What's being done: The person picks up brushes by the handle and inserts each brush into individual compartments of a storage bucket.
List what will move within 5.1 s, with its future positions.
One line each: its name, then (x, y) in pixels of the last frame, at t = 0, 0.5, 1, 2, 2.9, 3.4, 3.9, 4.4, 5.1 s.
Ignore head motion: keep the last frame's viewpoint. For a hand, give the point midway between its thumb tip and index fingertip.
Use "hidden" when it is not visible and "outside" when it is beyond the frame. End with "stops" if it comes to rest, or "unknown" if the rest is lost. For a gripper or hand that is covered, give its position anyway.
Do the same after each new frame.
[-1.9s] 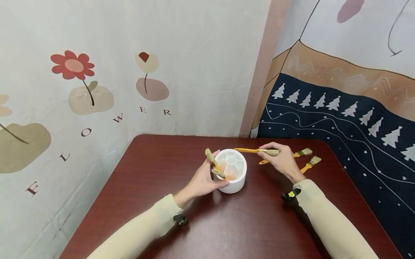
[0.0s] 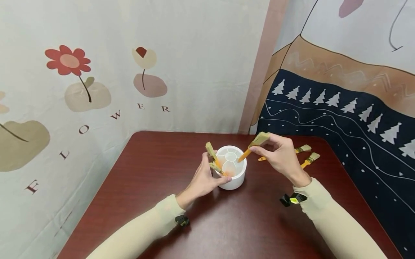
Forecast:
yellow-handled paintbrush: (254, 146) (248, 152) (243, 157) (239, 165) (236, 171) (229, 170) stops
right hand: (247, 146) (240, 154) (236, 160) (233, 171) (232, 175) (243, 173) (256, 167) (268, 164) (290, 159)

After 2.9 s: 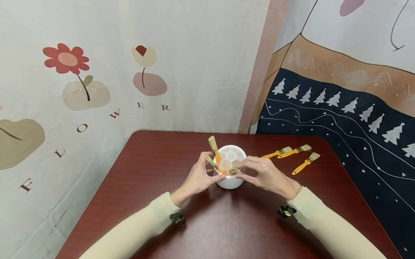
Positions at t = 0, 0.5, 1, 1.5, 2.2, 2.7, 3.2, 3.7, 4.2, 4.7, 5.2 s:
yellow-handled paintbrush: (307, 163) (307, 163) (307, 163) (307, 163) (307, 163) (306, 164) (307, 166) (303, 169) (295, 171) (291, 172) (285, 168)
right hand: (231, 175) (242, 173) (255, 167) (267, 164) (289, 159) (300, 164) (300, 167) (297, 169) (288, 172) (284, 173) (279, 170)

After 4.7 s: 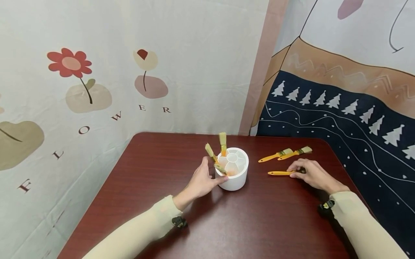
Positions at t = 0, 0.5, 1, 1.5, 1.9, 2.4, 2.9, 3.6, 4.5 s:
yellow-handled paintbrush: (288, 173) (282, 170) (276, 165) (274, 161) (273, 156) (274, 152) (272, 151) (270, 152) (260, 152)
right hand: (284, 175) (279, 172) (273, 168) (270, 162) (271, 157) (273, 152) (270, 151) (267, 153) (258, 150)

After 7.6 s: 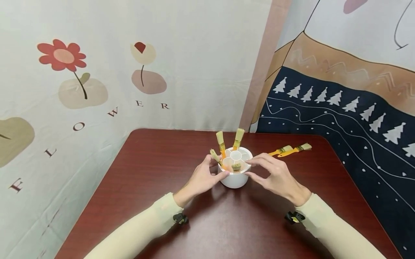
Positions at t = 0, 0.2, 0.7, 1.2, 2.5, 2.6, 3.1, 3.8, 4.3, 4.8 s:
right hand: (242, 171) (248, 168) (260, 161) (265, 157) (269, 157) (269, 158) (267, 159) (268, 155) stops

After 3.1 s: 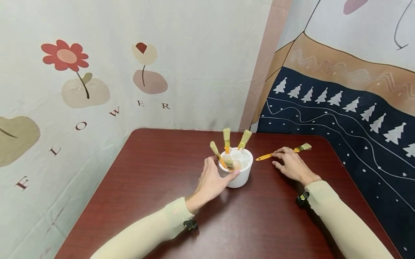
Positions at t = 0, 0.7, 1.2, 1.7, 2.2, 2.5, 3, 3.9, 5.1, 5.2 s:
yellow-handled paintbrush: (272, 155) (273, 156) (274, 156) (273, 157) (270, 157) (269, 156) (271, 155) (274, 152) (287, 152) (287, 152)
right hand: (268, 159) (269, 155) (268, 156) (267, 155) (265, 157) (264, 157) (266, 153) (268, 150) stops

